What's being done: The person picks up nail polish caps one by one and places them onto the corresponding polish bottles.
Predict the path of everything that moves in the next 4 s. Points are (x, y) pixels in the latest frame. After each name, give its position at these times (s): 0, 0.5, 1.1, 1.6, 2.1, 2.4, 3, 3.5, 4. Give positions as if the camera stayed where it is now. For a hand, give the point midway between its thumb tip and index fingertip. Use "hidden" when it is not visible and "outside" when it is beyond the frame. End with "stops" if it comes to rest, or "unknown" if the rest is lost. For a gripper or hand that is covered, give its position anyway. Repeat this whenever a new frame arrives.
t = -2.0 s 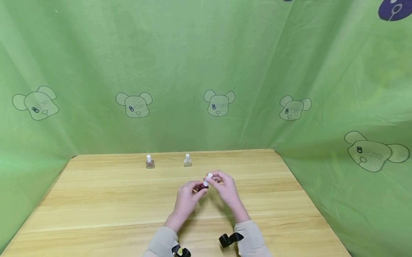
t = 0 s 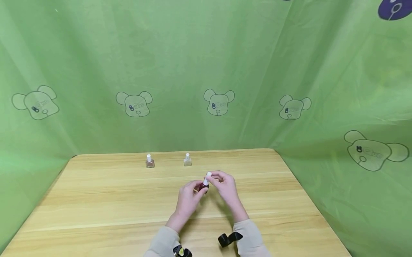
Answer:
dark red nail polish bottle: (204, 186) (205, 184) (210, 179) (214, 170) (217, 165) (218, 162) stops
white nail polish cap: (208, 177) (208, 177) (213, 172) (216, 165) (218, 159) (219, 157) stops
left hand: (216, 184) (216, 183) (222, 177) (226, 170) (228, 164) (229, 162) stops
right hand: (217, 175) (217, 175) (229, 169) (245, 166) (261, 166) (268, 167) (276, 171) stops

